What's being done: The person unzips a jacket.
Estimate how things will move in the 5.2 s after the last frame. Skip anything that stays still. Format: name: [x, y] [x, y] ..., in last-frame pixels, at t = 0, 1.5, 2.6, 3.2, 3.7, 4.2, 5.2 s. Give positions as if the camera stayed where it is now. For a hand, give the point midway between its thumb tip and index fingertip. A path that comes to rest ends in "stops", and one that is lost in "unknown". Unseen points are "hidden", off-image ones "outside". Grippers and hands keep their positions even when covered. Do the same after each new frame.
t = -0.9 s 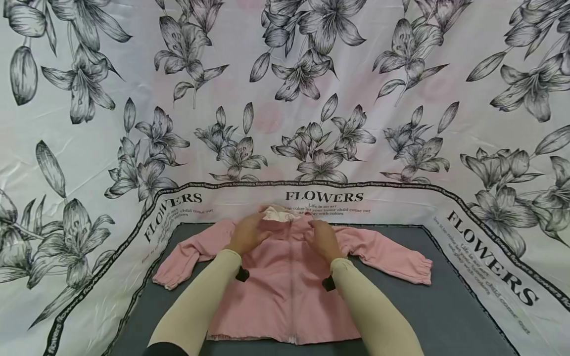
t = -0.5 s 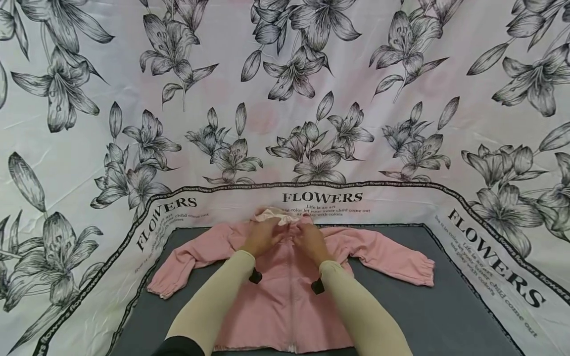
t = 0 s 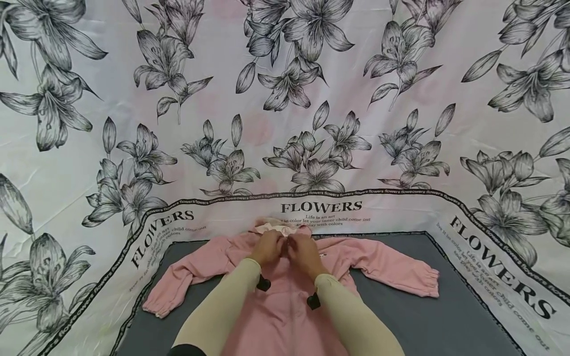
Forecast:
pink zip-up jacket: [285, 295] [280, 286] stops
left hand: [287, 238] [260, 168] [263, 244] [260, 346] [261, 346] [260, 344] [253, 348]
right hand: [292, 240] [274, 316] [284, 306] [284, 322] [283, 321] [283, 316] unknown

